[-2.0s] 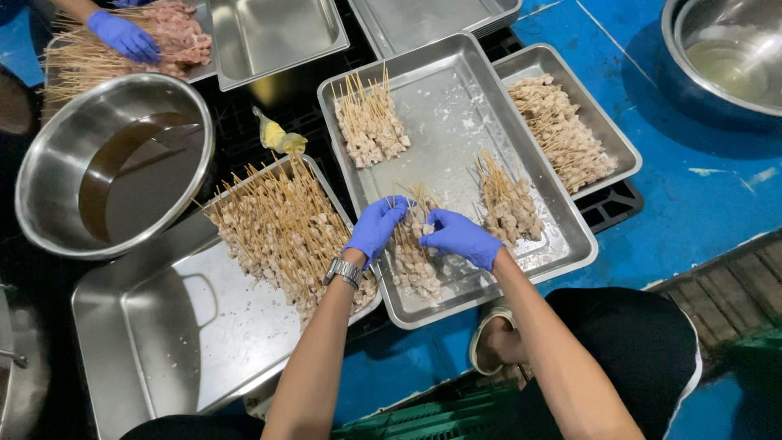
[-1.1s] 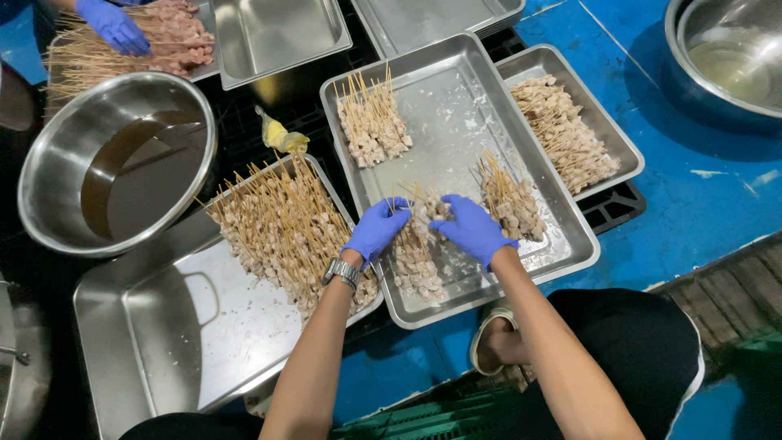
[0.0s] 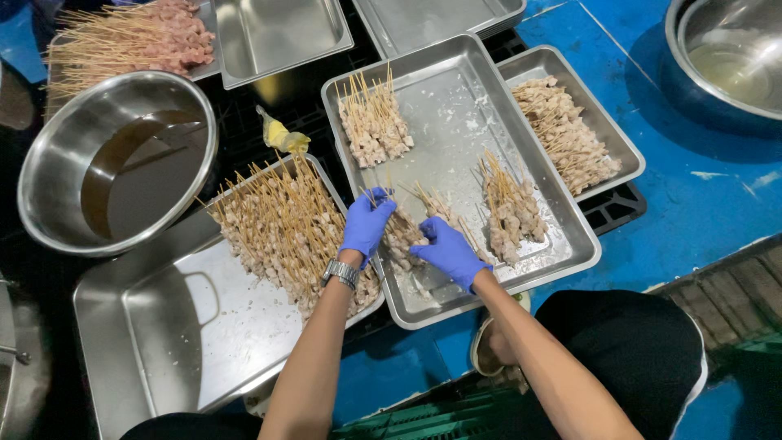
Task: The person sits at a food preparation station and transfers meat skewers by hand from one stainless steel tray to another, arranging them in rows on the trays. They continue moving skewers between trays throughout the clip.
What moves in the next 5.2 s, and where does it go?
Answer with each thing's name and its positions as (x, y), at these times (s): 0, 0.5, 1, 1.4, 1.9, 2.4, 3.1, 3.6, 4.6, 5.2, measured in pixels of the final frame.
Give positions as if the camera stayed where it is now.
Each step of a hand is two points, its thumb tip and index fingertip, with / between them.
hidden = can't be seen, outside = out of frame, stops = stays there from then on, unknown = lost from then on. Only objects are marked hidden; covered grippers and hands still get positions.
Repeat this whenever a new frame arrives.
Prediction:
bunch of meat skewers: (401, 235) (404, 237) (411, 239) (413, 243) (420, 240) (417, 247) (425, 237) (414, 235) (422, 234) (419, 223)
left hand: (393, 198)/(390, 191) (398, 202)/(397, 191) (414, 212)/(411, 202) (409, 210)/(411, 201) (415, 217)/(419, 208) (406, 217)/(413, 206) (417, 209)/(416, 205) (400, 205)/(406, 200) (409, 239)/(411, 201) (418, 228)/(408, 207)
right hand: (412, 248)/(422, 230) (427, 241)/(428, 234) (421, 231)/(427, 223) (440, 208)/(433, 207) (423, 231)/(420, 218) (436, 211)/(439, 206) (431, 211)/(431, 210) (431, 210)/(444, 195) (434, 206)/(448, 191) (425, 234)/(423, 226)

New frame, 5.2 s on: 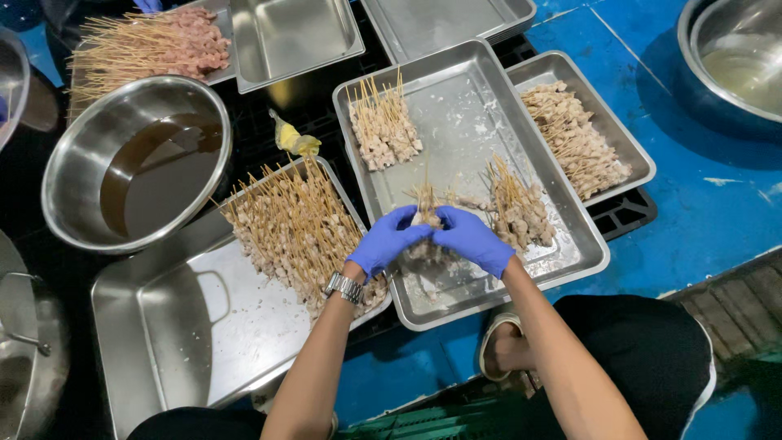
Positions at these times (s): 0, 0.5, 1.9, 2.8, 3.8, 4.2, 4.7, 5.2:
bunch of meat skewers: (426, 225) (428, 218) (434, 217) (424, 215) (258, 280) hidden hidden hidden
left hand: (426, 230)/(417, 210) (422, 223)/(423, 215) (428, 221)/(425, 198) (410, 205)/(423, 202) (267, 263)/(249, 264) (291, 295)/(253, 266) (291, 306)/(259, 289) (278, 299)/(247, 275)
right hand: (433, 237)/(431, 228) (444, 212)/(436, 208) (436, 213)/(433, 209) (434, 208)/(431, 185) (381, 229)/(385, 215) (383, 231)/(386, 216) (386, 235)/(389, 220) (389, 235)/(394, 219)

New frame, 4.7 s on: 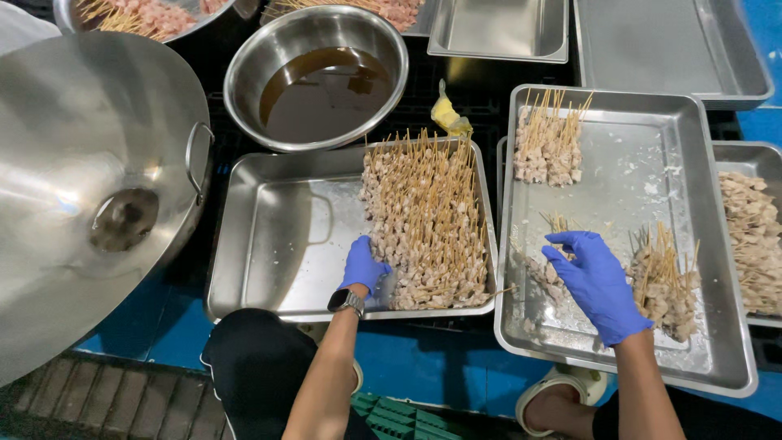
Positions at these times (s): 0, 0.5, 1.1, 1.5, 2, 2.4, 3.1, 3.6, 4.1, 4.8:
left hand: (392, 265)/(371, 236) (386, 254)/(371, 220) (385, 251)/(367, 225) (400, 234)/(385, 213) (438, 256)/(435, 227) (437, 255)/(432, 225) (434, 256)/(429, 228) stops
right hand: (548, 251)/(553, 237) (548, 252)/(554, 239) (579, 250)/(588, 245) (569, 258)/(606, 257) (576, 273)/(578, 278) (586, 256)/(602, 258) (577, 280)/(590, 263) (614, 272)/(606, 279) (597, 253)/(603, 241) (587, 268)/(599, 260)

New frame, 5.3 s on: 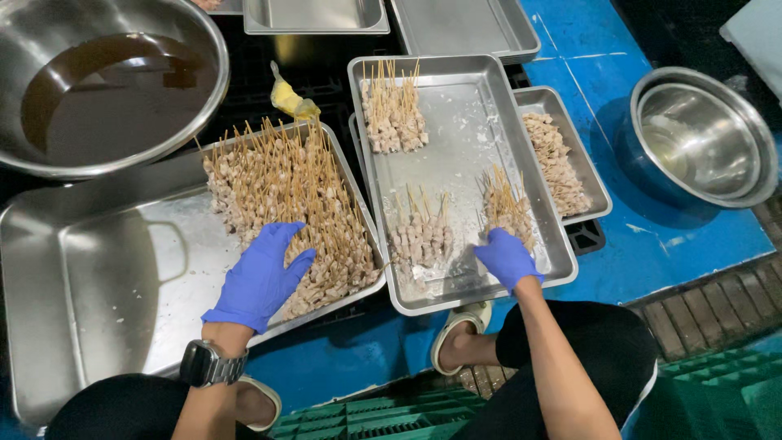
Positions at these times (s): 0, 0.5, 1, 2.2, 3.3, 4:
bunch of meat skewers: (422, 233) (409, 236) (402, 236) (431, 212) (428, 217) (291, 212)
left hand: (312, 256)/(297, 225) (305, 255)/(291, 226) (305, 250)/(289, 223) (303, 252)/(288, 226) (296, 256)/(284, 231) (179, 273)/(154, 244)
right hand: (477, 249)/(492, 243) (400, 238)/(439, 220) (393, 211)/(425, 209) (455, 167)/(451, 152) (431, 164)/(436, 170) (349, 117)/(342, 143)

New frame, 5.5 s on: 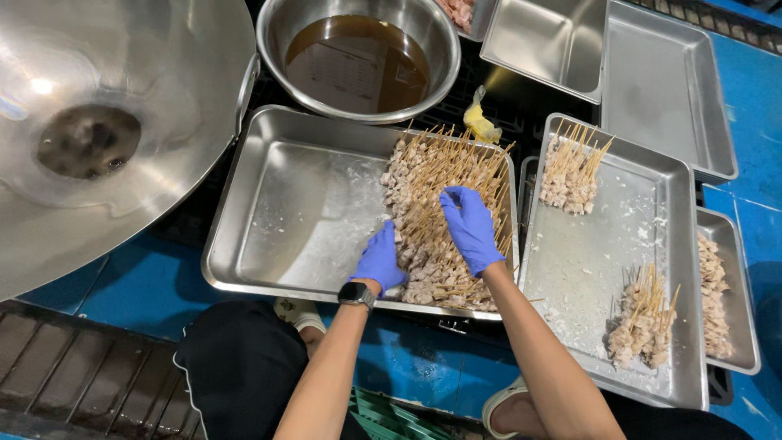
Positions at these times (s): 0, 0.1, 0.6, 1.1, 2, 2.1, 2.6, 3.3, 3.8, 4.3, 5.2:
thick bunch of meat skewers: (643, 320) (643, 320) (643, 320) (643, 320) (643, 320) (643, 320) (643, 320) (650, 325) (636, 315) (583, 287) (592, 290)
left hand: (409, 274)/(389, 216) (397, 274)/(387, 212) (396, 252)/(388, 206) (414, 267)/(392, 203) (430, 258)/(438, 213) (428, 258)/(442, 217) (402, 236)/(394, 214) (405, 237)/(398, 200) (410, 232)/(415, 197) (484, 223)/(478, 185) (575, 306)/(556, 285)
right hand: (444, 198)/(450, 192) (443, 200)/(449, 194) (429, 227)/(442, 208) (510, 216)/(521, 196) (637, 268)/(647, 260) (635, 268)/(645, 262) (655, 268)/(663, 266) (642, 323)/(674, 325) (630, 310)/(671, 299) (598, 299)/(617, 276) (640, 289)/(630, 297)

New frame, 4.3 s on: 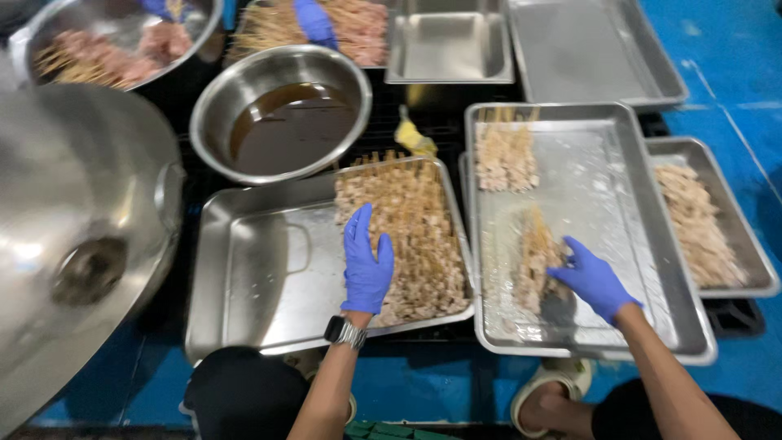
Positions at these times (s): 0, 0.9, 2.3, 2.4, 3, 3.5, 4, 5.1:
thick bunch of meat skewers: (539, 260) (558, 261) (557, 257) (555, 256) (556, 258) stops
left hand: (386, 238)/(368, 207) (538, 282)/(518, 266) (542, 279)/(526, 279) (541, 280)/(526, 270) (537, 286)/(527, 282) (528, 276)/(531, 274) (532, 278)/(532, 282) (531, 272)/(523, 276)
right hand: (550, 269)/(569, 240) (588, 246)/(587, 256) (557, 298)/(576, 278) (559, 295)/(578, 271) (559, 295)/(579, 278) (554, 295)/(578, 275) (569, 293)/(577, 288) (562, 292)/(572, 279)

